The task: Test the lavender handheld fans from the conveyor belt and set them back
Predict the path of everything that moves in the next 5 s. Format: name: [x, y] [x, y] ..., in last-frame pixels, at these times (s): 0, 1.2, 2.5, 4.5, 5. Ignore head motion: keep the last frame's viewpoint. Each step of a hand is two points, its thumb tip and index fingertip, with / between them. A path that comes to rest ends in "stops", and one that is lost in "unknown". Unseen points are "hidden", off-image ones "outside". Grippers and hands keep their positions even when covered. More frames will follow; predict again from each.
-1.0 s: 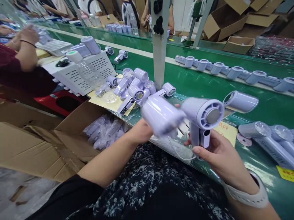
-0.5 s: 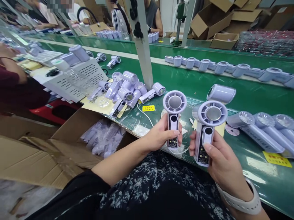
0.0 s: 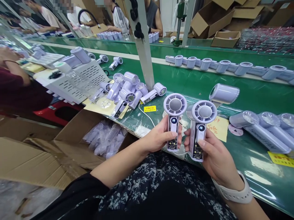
lavender handheld fan: [174, 120] [171, 119] [178, 125] [184, 135] [194, 141]
lavender handheld fan: [201, 129] [201, 130] [216, 139] [203, 150] [183, 171]
left hand: [182, 134]/[179, 122] [179, 126]/[175, 121] [178, 130]/[179, 120] [204, 138]/[191, 122] [206, 143]/[189, 105]
right hand: [197, 137]/[190, 131] [197, 134]/[192, 129] [224, 131]/[210, 128] [202, 136]/[203, 129] [192, 148]/[178, 141]

